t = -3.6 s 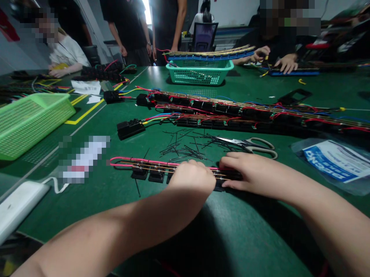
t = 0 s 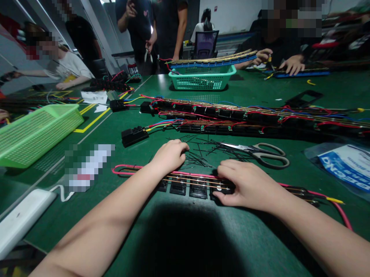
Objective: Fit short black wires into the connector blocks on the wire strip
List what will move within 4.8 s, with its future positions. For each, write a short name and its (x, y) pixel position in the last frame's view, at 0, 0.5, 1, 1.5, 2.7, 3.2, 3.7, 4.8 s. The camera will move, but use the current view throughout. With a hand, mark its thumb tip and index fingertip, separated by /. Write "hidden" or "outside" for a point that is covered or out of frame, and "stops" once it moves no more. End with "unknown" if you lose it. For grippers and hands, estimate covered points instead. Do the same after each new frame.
wire strip with black connector blocks and red cable: (217, 188) (218, 187) (217, 187) (216, 189) (218, 189) (215, 183) (213, 181) (212, 181)
short black wire: hidden hidden hidden (189, 151) (213, 166) (218, 161) (211, 168) (207, 175)
left hand: (183, 154)/(188, 150) (183, 151)/(187, 152) (182, 153)/(185, 154) (183, 152)/(187, 153) (205, 197)/(206, 177) (203, 189)/(204, 174) (201, 187)/(202, 172) (203, 188)/(200, 173)
right hand: (219, 191)/(224, 184) (219, 190)/(225, 184) (218, 189)/(224, 184) (209, 172)/(221, 181) (213, 160)/(216, 158) (217, 154)/(225, 151) (214, 161)/(219, 160) (210, 178)/(216, 182)

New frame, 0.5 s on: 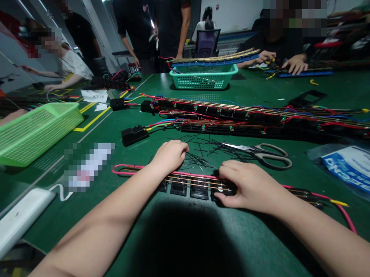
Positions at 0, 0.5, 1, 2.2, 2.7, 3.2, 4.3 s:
wire strip with black connector blocks and red cable: (219, 188) (219, 188) (218, 190) (219, 190) (216, 184) (215, 182) (213, 182)
short black wire: hidden hidden (189, 151) (214, 167) (219, 161) (212, 169) (208, 176)
left hand: (183, 151)/(187, 152) (183, 153)/(186, 154) (184, 152)/(188, 153) (206, 198)/(207, 177) (204, 190)/(205, 175) (202, 187)/(203, 172) (205, 189)/(201, 174)
right hand: (220, 191)/(226, 185) (219, 190)/(226, 185) (210, 173)/(223, 182) (215, 161)/(217, 158) (219, 154)/(227, 152) (215, 161)/(221, 160) (212, 179)/(217, 184)

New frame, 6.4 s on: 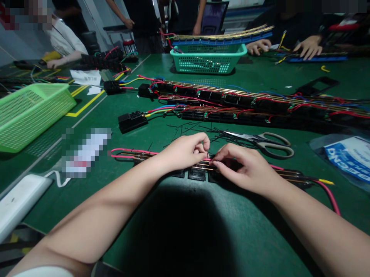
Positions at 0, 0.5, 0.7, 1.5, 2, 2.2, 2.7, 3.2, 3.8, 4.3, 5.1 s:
left hand: (205, 156)/(207, 151) (209, 156)/(210, 152) (208, 157)/(211, 152) (208, 156)/(208, 154) (209, 157)/(208, 154) (208, 156)/(208, 153) (210, 154)/(212, 152) (213, 154)/(214, 156) (212, 154)/(214, 158) (214, 156)/(213, 160) (213, 157)/(211, 157)
right hand: (216, 163)/(218, 164) (214, 157)/(216, 155) (214, 156)/(215, 153) (213, 157)/(215, 153) (212, 157)/(213, 157) (213, 158)/(212, 158) (214, 154)/(213, 156) (216, 155)/(216, 157) (218, 152)/(217, 155) stops

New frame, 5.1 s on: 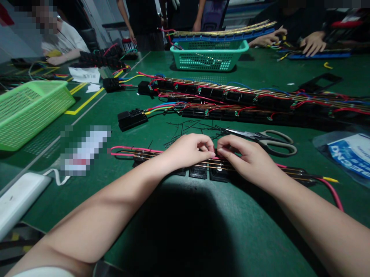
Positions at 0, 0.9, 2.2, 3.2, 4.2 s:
left hand: (214, 155)/(212, 155) (213, 153)/(210, 153) (211, 150)/(209, 149) (211, 149)/(209, 149) (205, 155)/(208, 155)
right hand: (220, 148)/(217, 152) (212, 170)/(216, 158) (213, 166)/(219, 163) (213, 167)/(212, 161) (213, 167)/(213, 160)

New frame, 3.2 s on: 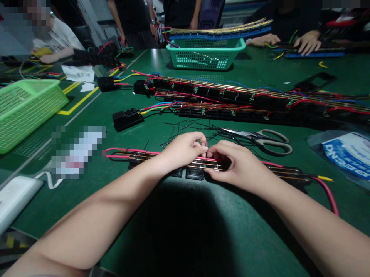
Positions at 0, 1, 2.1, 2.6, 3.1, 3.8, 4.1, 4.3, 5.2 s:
short black wire: (207, 146) (206, 153) (206, 150) (204, 152) (222, 150) (220, 151) (214, 151) (213, 152) (216, 151)
left hand: (207, 149)/(205, 149) (202, 155)/(204, 155) (205, 151)/(203, 153) (199, 152)/(198, 155) (194, 169)/(195, 161) (189, 166)/(190, 160) stops
right hand: (210, 167)/(208, 161) (210, 167)/(209, 160) (207, 167)/(210, 163) (207, 168)/(211, 164) (223, 151)/(221, 151) (221, 151)/(220, 153) (214, 152)/(214, 153) (213, 152)/(214, 154) (217, 154)/(218, 154)

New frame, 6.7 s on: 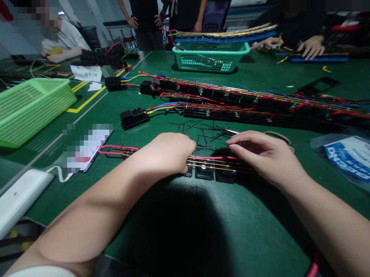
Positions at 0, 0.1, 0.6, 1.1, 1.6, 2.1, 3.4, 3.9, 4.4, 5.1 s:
short black wire: (227, 146) (227, 145) (232, 144) (231, 147) (234, 149) (232, 152) (229, 159) (220, 167) (219, 167) (217, 165)
left hand: (184, 164)/(186, 158) (184, 164)/(185, 158) (212, 176)/(211, 154) (213, 174)/(213, 161) stops
right hand: (229, 145)/(226, 143) (231, 144)/(228, 142) (234, 139)/(233, 136) (229, 142)/(231, 142) (230, 146)/(231, 145) (228, 154)/(234, 152) (235, 161)/(232, 161) (229, 172)/(228, 177) (225, 174)/(217, 173) (221, 168)/(221, 172)

